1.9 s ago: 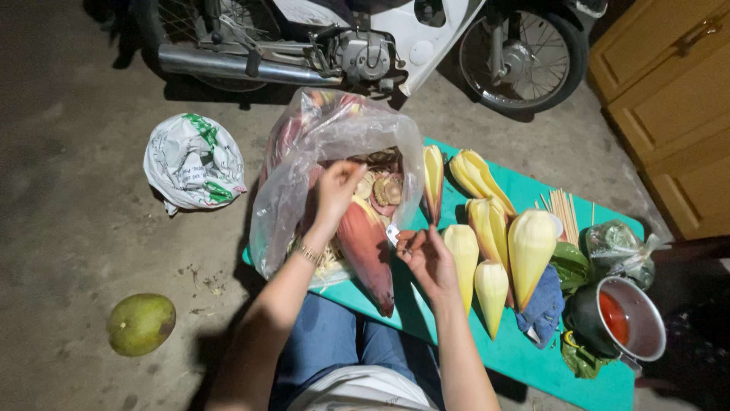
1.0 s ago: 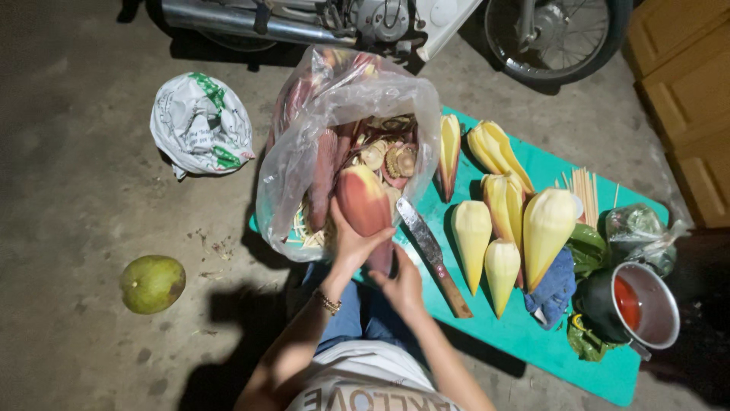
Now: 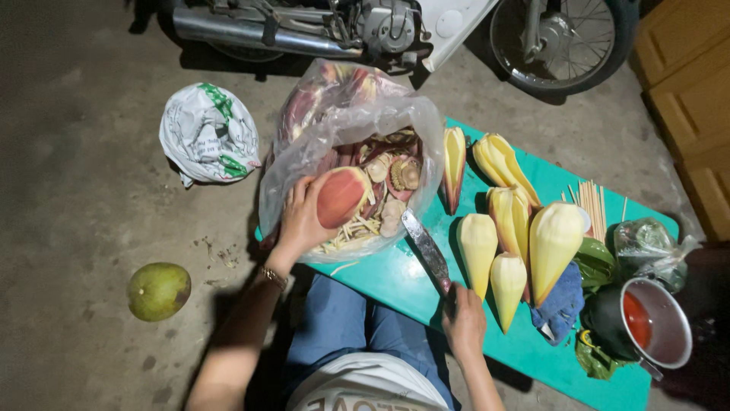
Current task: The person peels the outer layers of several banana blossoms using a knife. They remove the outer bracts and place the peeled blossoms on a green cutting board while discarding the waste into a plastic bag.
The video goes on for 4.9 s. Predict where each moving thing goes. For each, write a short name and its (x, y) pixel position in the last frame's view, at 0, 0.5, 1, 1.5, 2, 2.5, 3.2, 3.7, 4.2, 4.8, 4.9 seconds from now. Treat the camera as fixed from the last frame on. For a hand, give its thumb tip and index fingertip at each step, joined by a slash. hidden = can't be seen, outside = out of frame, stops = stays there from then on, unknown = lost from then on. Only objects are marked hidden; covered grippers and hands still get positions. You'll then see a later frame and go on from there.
large banana blossom: (340, 198) (348, 207) (350, 198) (351, 193) (348, 201) (347, 208) (345, 218) (345, 224) (342, 224) (339, 217) (342, 214)
knife with wooden handle: (435, 263) (397, 232) (400, 203) (391, 182) (390, 200) (422, 192) (399, 235) stops
round pale stem slice: hidden hidden hidden hidden hidden hidden (378, 170) (381, 163) (385, 156) stops
left hand: (336, 231)/(326, 175) (363, 229)/(336, 183) (364, 217)/(341, 174) (360, 211)/(340, 170) (356, 224)/(334, 175) (358, 208)/(341, 170) (349, 208)/(340, 177) (358, 206)/(342, 177) (334, 257)/(312, 206) (330, 276)/(309, 227) (327, 269)/(308, 223)
right hand: (449, 305)/(457, 284) (408, 272)/(415, 262) (412, 272)/(417, 262) (397, 233)/(398, 227) (391, 244)/(400, 238) (417, 241)/(426, 235) (375, 190)/(372, 181) (393, 160)/(398, 147) (362, 244)/(377, 210) (353, 249)/(366, 216) (353, 254)/(368, 216)

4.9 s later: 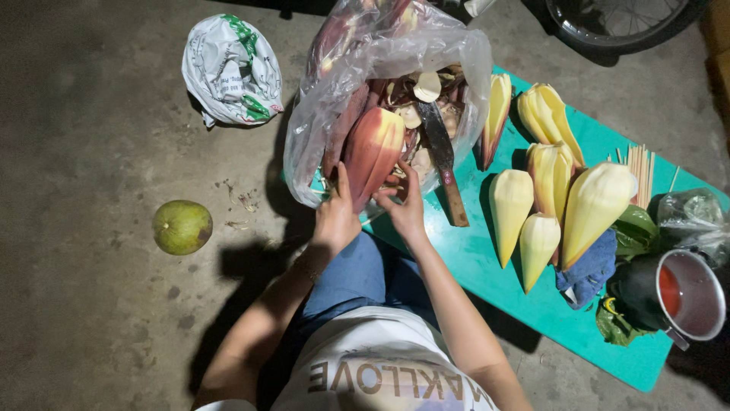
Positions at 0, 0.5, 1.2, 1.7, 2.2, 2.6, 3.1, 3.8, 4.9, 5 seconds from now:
large banana blossom: (372, 154) (386, 149) (401, 141) (396, 139) (393, 141) (394, 139) (409, 156) (447, 154) (457, 153) (452, 170)
red banana blossom bract: hidden hidden hidden hidden hidden (375, 178) (365, 153) (387, 104) (369, 94) (372, 106)
left hand: (349, 213)/(335, 162) (365, 190)/(355, 159) (385, 151)/(380, 140) (381, 134)/(372, 95) (375, 128)/(381, 114) (372, 108)/(367, 106) (379, 151)/(341, 116) (375, 130)/(390, 82) (382, 104)/(357, 46) (381, 110)/(359, 65)
right hand: (378, 200)/(398, 163) (376, 197)/(389, 178) (369, 194)/(404, 170) (372, 197)/(388, 177) (383, 168)/(388, 161) (380, 158)/(388, 140) (433, 155)/(402, 154) (438, 166)/(452, 143) (465, 167)/(446, 162) (458, 190)/(442, 178)

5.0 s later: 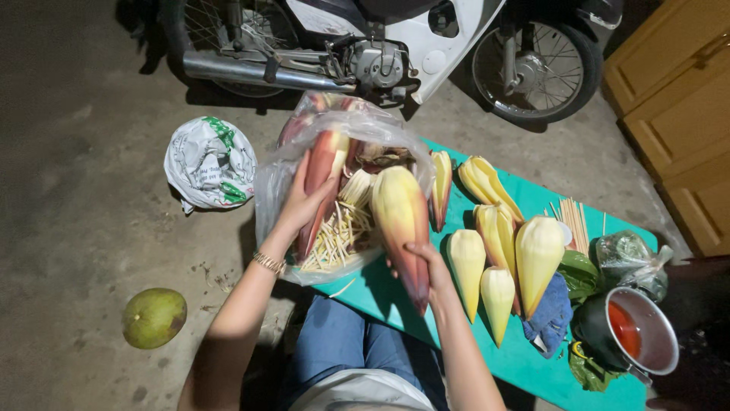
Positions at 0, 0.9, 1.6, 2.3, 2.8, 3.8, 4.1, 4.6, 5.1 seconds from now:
large banana blossom: (401, 228) (541, 339) (418, 257) (321, 201) stops
knife with wooden handle: hidden hidden hidden (395, 232) (412, 208) (381, 236) (371, 231) (370, 230) (358, 216)
red banana blossom bract: (323, 183) (444, 231) (439, 220) (433, 207) stops
left hand: (333, 184)/(311, 149) (436, 225)/(427, 212) (403, 274)/(400, 232) (320, 231)/(307, 176) (329, 240)/(306, 183) (332, 231)/(315, 182) (331, 230)/(315, 180) (329, 226)/(315, 178) (331, 221)/(315, 179)
right hand: (408, 245)/(395, 236) (519, 389)/(523, 347) (422, 310)/(427, 258) (406, 272)/(415, 255) (422, 231)/(427, 223) (390, 270)/(397, 246) (390, 276)/(398, 251) (394, 282)/(403, 259) (385, 257)/(386, 243)

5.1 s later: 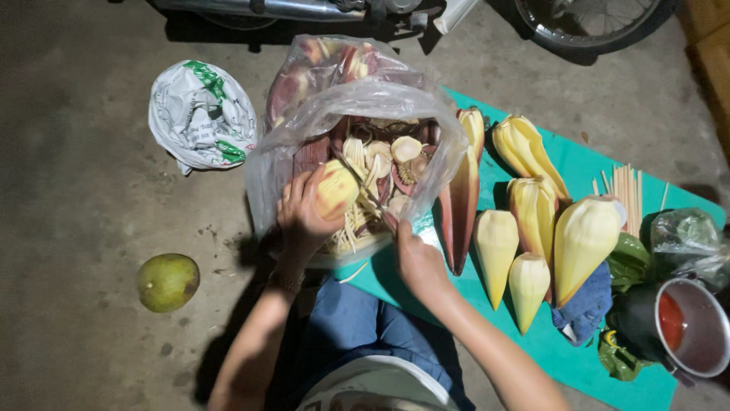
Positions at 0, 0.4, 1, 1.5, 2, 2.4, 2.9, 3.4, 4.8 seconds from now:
large banana blossom: (334, 190) (336, 188) (338, 203) (342, 208) (337, 211) (345, 208) (346, 204) (350, 209) (365, 179)
knife with wooden handle: (374, 202) (378, 183) (406, 173) (411, 209) stops
left hand: (343, 211)/(322, 165) (345, 216)/(324, 163) (347, 230)/(321, 168) (352, 236)/(327, 180) (346, 238)/(321, 184) (364, 228)/(325, 181) (364, 221)/(327, 176) (338, 192)/(336, 172) (373, 180)/(340, 142)
right hand: (405, 246)/(406, 230) (390, 217)/(398, 203) (411, 226)/(424, 204) (374, 186)/(371, 174) (382, 160)/(382, 146) (371, 170)/(367, 164) (377, 180)/(368, 162) (376, 209)/(367, 165) (384, 233)/(390, 177)

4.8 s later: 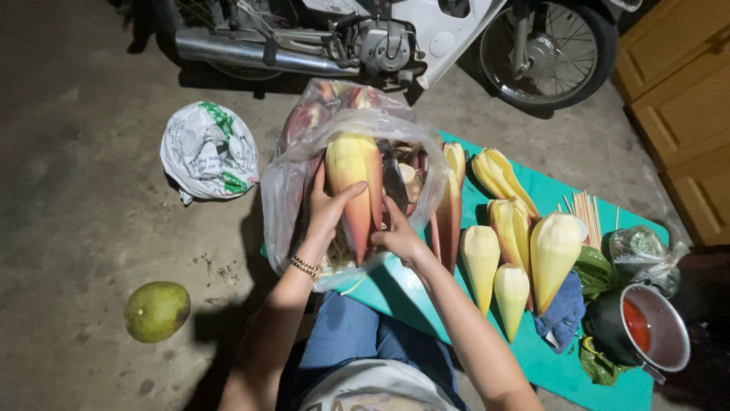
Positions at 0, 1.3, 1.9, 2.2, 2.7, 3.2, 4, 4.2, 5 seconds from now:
large banana blossom: (355, 188) (360, 199) (337, 181) (329, 192) (345, 210) (352, 206) (351, 217) stops
red banana blossom bract: (447, 219) (447, 219) (447, 219) (447, 219) (447, 219) (447, 219) (447, 219) (447, 219) (451, 241)
yellow and red banana blossom bract: hidden (393, 194) (372, 204) (395, 162) (392, 156) (426, 200) (403, 218) (417, 240) (443, 221)
left hand: (363, 186)/(333, 156) (362, 196)/(342, 175) (312, 167)/(353, 172) (305, 180)/(344, 183) (358, 236)/(323, 187) (361, 240)/(332, 192) (387, 184)/(379, 174) (379, 179)/(369, 178) (399, 212)/(394, 199)
right hand: (371, 237)/(377, 189) (406, 170)/(403, 160) (385, 196)/(376, 183) (389, 173)/(403, 132) (386, 172)/(403, 128) (434, 173)/(425, 154) (401, 220)/(412, 187) (426, 240)/(425, 213) (458, 236)/(465, 215)

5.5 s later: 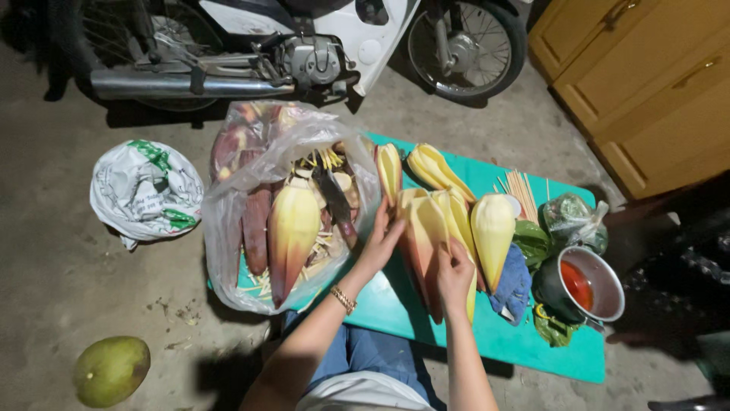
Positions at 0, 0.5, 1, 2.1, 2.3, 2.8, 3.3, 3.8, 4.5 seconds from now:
large banana blossom: (292, 234) (292, 234) (292, 234) (292, 234) (292, 234) (296, 211) (284, 211) (281, 228) (296, 204)
knife with wooden handle: (338, 205) (338, 205) (338, 205) (338, 205) (338, 205) (330, 206) (327, 201) (320, 195) (343, 208)
red banana blossom bract: (407, 245) (409, 270) (397, 273) (405, 221) (403, 216) (403, 210) stops
yellow and red banana blossom bract: (428, 245) (421, 243) (410, 239) (418, 200) (413, 194) stops
left hand: (399, 218)/(384, 194) (403, 235)/(397, 207) (398, 221)/(388, 189) (386, 276)/(371, 239) (364, 274)/(362, 253) (324, 236)/(271, 192) (314, 233)/(256, 189) (309, 261)/(264, 203) (307, 235)/(286, 178)
right hand: (441, 244)/(442, 234) (423, 244)/(431, 246) (412, 235)/(437, 236) (416, 225)/(438, 199) (407, 216)/(431, 195) (352, 253)/(351, 231) (351, 232)/(352, 221) (337, 222)/(340, 212) (364, 243)/(371, 223)

